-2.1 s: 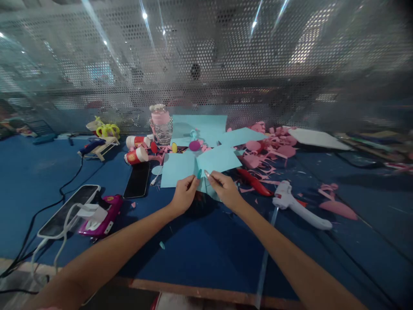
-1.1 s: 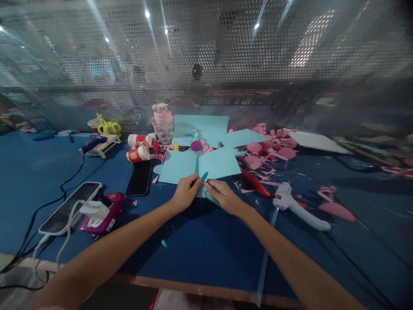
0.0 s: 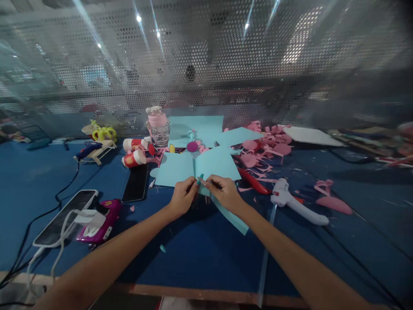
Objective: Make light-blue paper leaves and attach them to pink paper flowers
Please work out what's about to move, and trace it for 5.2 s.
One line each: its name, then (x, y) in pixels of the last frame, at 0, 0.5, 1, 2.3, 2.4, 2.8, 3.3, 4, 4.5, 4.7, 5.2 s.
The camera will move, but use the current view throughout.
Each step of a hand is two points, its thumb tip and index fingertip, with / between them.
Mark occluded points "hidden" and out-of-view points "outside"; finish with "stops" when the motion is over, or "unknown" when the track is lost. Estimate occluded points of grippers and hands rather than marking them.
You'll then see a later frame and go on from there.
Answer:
light-blue paper strip: (221, 208) (221, 208) (221, 207) (218, 212) (218, 210) (219, 212) (219, 213) (218, 211) (198, 178) (199, 173) (201, 182)
left hand: (199, 182)/(196, 192) (199, 182)/(195, 192) (205, 185)/(201, 194) (198, 178)/(195, 190) (197, 178)/(194, 190) (195, 176)/(197, 186) (199, 179)/(195, 189) (198, 180)/(189, 190) (200, 184)/(198, 194) (189, 178)/(197, 186) (201, 180)/(195, 189)
right hand: (202, 182)/(208, 190) (206, 177)/(214, 190) (208, 175)/(215, 188) (203, 178)/(204, 179) (202, 179)/(204, 181) (201, 180)/(204, 185) (203, 178)/(203, 184) (203, 193)/(205, 189) (201, 198)/(201, 196) (202, 195)/(204, 193) (202, 196)/(200, 191)

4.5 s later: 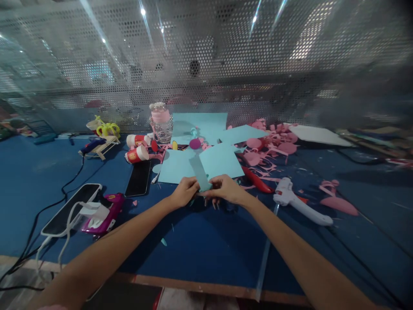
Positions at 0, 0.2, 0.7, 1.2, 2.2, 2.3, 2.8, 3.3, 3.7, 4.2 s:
left hand: (203, 181)/(200, 191) (191, 175)/(199, 183) (203, 177)/(197, 186) (201, 174)/(199, 190) (199, 172)/(197, 193) (198, 171)/(197, 193) (198, 172)/(197, 193) (197, 171)/(199, 193) (196, 171)/(198, 192) (200, 173)/(197, 182)
right hand: (203, 195)/(203, 193) (204, 191)/(207, 190) (204, 192)/(203, 188) (209, 176)/(209, 184) (212, 171)/(209, 182) (215, 170)/(209, 180) (203, 177)/(207, 184) (203, 178)/(212, 184) (204, 178)/(207, 184) (204, 177)/(205, 183)

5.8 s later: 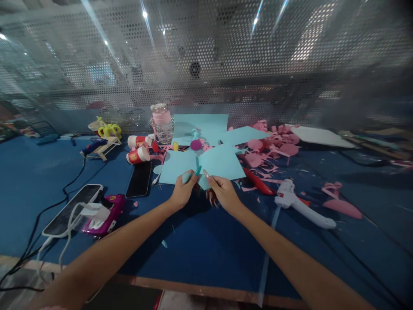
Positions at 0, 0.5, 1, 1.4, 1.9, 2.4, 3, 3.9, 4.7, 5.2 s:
left hand: (199, 171)/(196, 183) (198, 172)/(194, 184) (198, 172)/(194, 183) (198, 172)/(193, 184) (197, 174)/(192, 184) (196, 172)/(195, 181) (196, 172)/(195, 180) (206, 180)/(207, 186) (199, 174)/(199, 178) (195, 170)/(195, 175)
right hand: (206, 175)/(207, 188) (206, 177)/(207, 189) (209, 178)/(207, 182) (205, 188)/(205, 181) (208, 175)/(205, 185) (205, 178)/(207, 186) (207, 176)/(208, 186) (206, 179)/(211, 184) (203, 179)/(210, 189) (206, 176)/(209, 185)

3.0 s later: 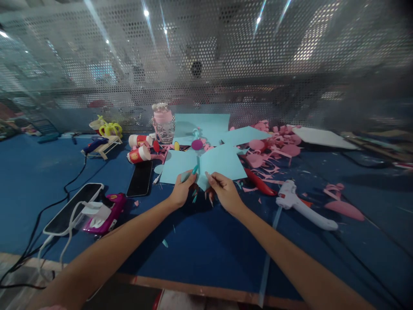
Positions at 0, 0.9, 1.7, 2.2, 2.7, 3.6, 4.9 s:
light-blue paper strip: (202, 182) (204, 184) (202, 179) (203, 177) (204, 178) (209, 187) (208, 179)
left hand: (197, 172)/(196, 180) (207, 180)/(208, 186) (200, 174)/(201, 178) (196, 170)/(196, 175) (201, 174)/(199, 183) (209, 192)/(213, 177) (206, 185)/(203, 169)
right hand: (209, 176)/(210, 186) (207, 179)/(212, 184) (205, 179)/(211, 189) (207, 176)/(210, 185) (209, 175)/(210, 185) (208, 180)/(208, 190) (211, 177)/(217, 174)

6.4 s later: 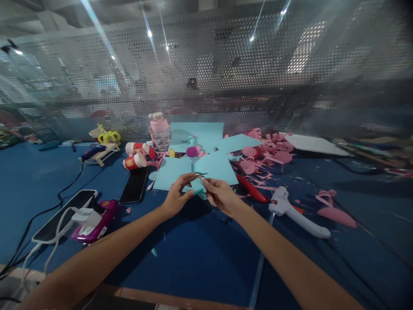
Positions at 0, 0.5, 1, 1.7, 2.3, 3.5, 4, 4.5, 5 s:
left hand: (197, 190)/(195, 174) (197, 190)/(197, 175) (192, 181)/(189, 190) (191, 179)/(188, 189) (193, 183)/(189, 191) (192, 180)/(186, 188) (191, 179)/(186, 187) (191, 181)/(188, 188) (192, 183)/(187, 189)
right hand: (202, 180)/(200, 182) (200, 181)/(200, 181) (202, 179)/(202, 178) (192, 196)/(196, 170) (198, 196)/(195, 174) (195, 191)/(199, 173) (200, 185)/(197, 173) (199, 186)/(200, 174) (194, 196)/(195, 172)

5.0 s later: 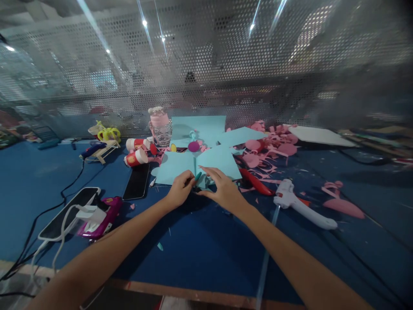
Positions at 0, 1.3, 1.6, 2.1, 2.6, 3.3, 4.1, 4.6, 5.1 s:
right hand: (199, 191)/(199, 167) (202, 184)/(200, 169) (197, 189)/(199, 166) (201, 191)/(200, 176) (209, 171)/(205, 192) (207, 176)/(210, 193) (208, 172)/(202, 181) (204, 174)/(201, 180) (199, 194)/(198, 175)

